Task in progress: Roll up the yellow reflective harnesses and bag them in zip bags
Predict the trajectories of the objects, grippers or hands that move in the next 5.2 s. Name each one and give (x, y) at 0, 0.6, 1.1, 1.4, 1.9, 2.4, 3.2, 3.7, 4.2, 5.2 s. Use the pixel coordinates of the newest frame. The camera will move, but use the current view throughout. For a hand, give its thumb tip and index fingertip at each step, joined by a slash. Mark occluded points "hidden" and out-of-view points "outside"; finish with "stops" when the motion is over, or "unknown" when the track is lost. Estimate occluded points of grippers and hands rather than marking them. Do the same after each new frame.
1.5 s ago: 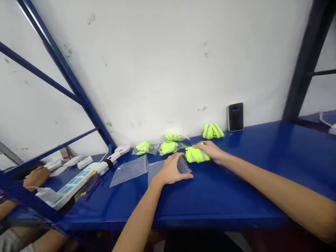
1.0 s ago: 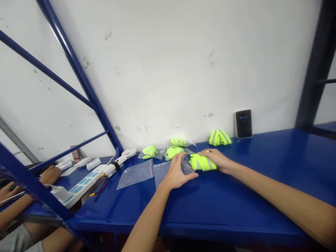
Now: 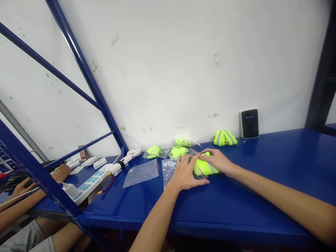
yellow reflective harness: (205, 167) (202, 165) (201, 169) (194, 165) (178, 170) (187, 181) (193, 190) (195, 191) stops
clear zip bag: (180, 173) (178, 170) (181, 172) (177, 170) (182, 171) (183, 178) (191, 190) (194, 192) (194, 193) (195, 194)
left hand: (211, 185)/(202, 154) (204, 179)/(199, 151) (209, 180)/(202, 155) (198, 175)/(194, 153) (199, 174)/(207, 159) (193, 157)/(193, 146) (190, 166)/(189, 164) (193, 162)/(193, 164) (192, 162)/(193, 164) (193, 164)/(193, 166)
right hand: (200, 156)/(199, 156) (198, 155)/(199, 150) (198, 155)/(199, 159) (197, 164)/(195, 155) (202, 169)/(201, 174) (195, 168)/(194, 174) (199, 172)/(198, 171) (196, 166)/(195, 169) (195, 167)/(196, 167) (193, 165)/(193, 169)

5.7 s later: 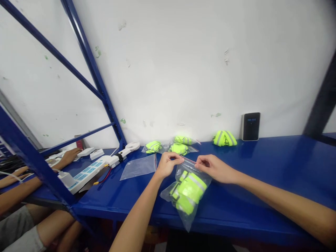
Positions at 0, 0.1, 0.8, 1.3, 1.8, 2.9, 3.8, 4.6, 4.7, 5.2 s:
yellow reflective harness: (188, 193) (188, 194) (187, 192) (187, 191) (170, 154) (170, 139) stops
clear zip bag: (187, 191) (187, 193) (186, 191) (186, 191) (171, 151) (171, 138) stops
yellow reflective harness: (225, 139) (225, 139) (225, 139) (225, 139) (225, 139) (194, 170) (197, 178) (196, 196) (195, 192) (200, 199)
clear zip bag: (139, 167) (139, 167) (139, 167) (139, 167) (139, 167) (151, 171) stops
left hand: (185, 160)/(184, 162) (184, 161)/(183, 163) (184, 162)/(182, 165) (187, 163)/(186, 163) (161, 135)/(162, 132) (188, 165)/(191, 162) (191, 178)/(192, 156) (178, 157)/(184, 157) (172, 155)/(178, 149) (192, 181)/(186, 152)
right hand: (195, 167)/(199, 172) (198, 169)/(203, 173) (201, 170)/(215, 179) (206, 170)/(212, 175) (179, 142)/(178, 142) (193, 178)/(187, 161) (206, 172)/(194, 163) (199, 170)/(190, 159) (199, 159)/(192, 156) (199, 158)/(196, 158)

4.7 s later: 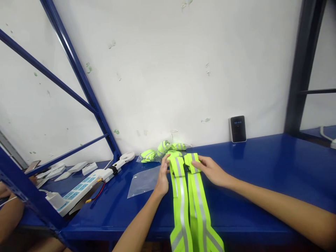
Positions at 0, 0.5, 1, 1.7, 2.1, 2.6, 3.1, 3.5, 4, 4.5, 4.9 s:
yellow reflective harness: (190, 200) (195, 205) (194, 207) (196, 205) (197, 207) (199, 208) (199, 208) (198, 208) (202, 207) (203, 208) (194, 212)
left hand: (166, 163)/(172, 157) (186, 188)/(179, 159) (182, 172)/(181, 171) (185, 164)/(186, 160) (188, 169)/(188, 164) (191, 171)/(191, 166) (192, 174)/(192, 168) (191, 173)/(191, 167) (190, 175)/(190, 162) (191, 175)/(187, 162) (178, 161)/(185, 163)
right hand: (192, 165)/(186, 162) (192, 163)/(189, 164) (189, 171)/(186, 171) (191, 166)/(188, 162) (191, 168)/(189, 170) (194, 170)/(187, 168) (192, 172)/(187, 162) (188, 171)/(184, 165) (191, 167)/(188, 165) (192, 167)/(190, 161) (189, 171)/(182, 165)

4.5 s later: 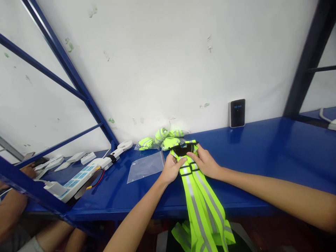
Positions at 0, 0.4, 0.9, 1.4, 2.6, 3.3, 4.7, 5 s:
yellow reflective harness: (200, 190) (190, 195) (191, 190) (196, 191) (196, 189) (192, 185) (188, 180) (189, 185)
left hand: (188, 160)/(184, 149) (175, 147)/(183, 149) (182, 155)/(177, 146) (180, 158)/(177, 149) (186, 160)/(182, 152) (183, 160)/(176, 142) (183, 158)/(174, 144) (188, 163)/(179, 147)
right hand: (189, 153)/(187, 147) (186, 157)/(179, 151) (189, 156)/(185, 140) (190, 152)/(186, 149) (187, 162)/(184, 151) (189, 157)/(186, 139) (189, 164)/(183, 148) (189, 164)/(184, 154)

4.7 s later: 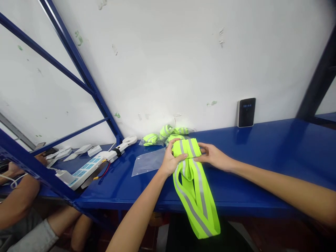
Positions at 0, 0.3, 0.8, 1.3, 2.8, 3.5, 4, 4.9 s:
yellow reflective harness: (193, 176) (193, 181) (193, 176) (194, 166) (192, 169) (190, 169) (190, 157) (190, 156)
left hand: (188, 155)/(180, 141) (193, 160)/(185, 143) (187, 153)/(182, 145) (190, 154)/(188, 157) (194, 162)/(191, 151) (186, 151)/(182, 144) (190, 159)/(184, 146) (191, 162)/(188, 148)
right hand: (195, 161)/(188, 146) (194, 161)/(189, 151) (194, 153)/(190, 150) (197, 145)/(193, 143) (194, 155)/(187, 146) (194, 156)/(186, 145) (196, 157)/(189, 145) (196, 159)/(189, 146)

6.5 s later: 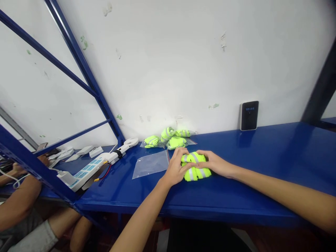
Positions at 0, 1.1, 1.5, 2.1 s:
left hand: (194, 163)/(191, 156) (189, 157)/(189, 163) (188, 155)/(186, 157) (188, 153)/(186, 160)
right hand: (195, 165)/(191, 159) (193, 167)/(188, 163) (192, 169)/(187, 160) (191, 163)/(188, 149)

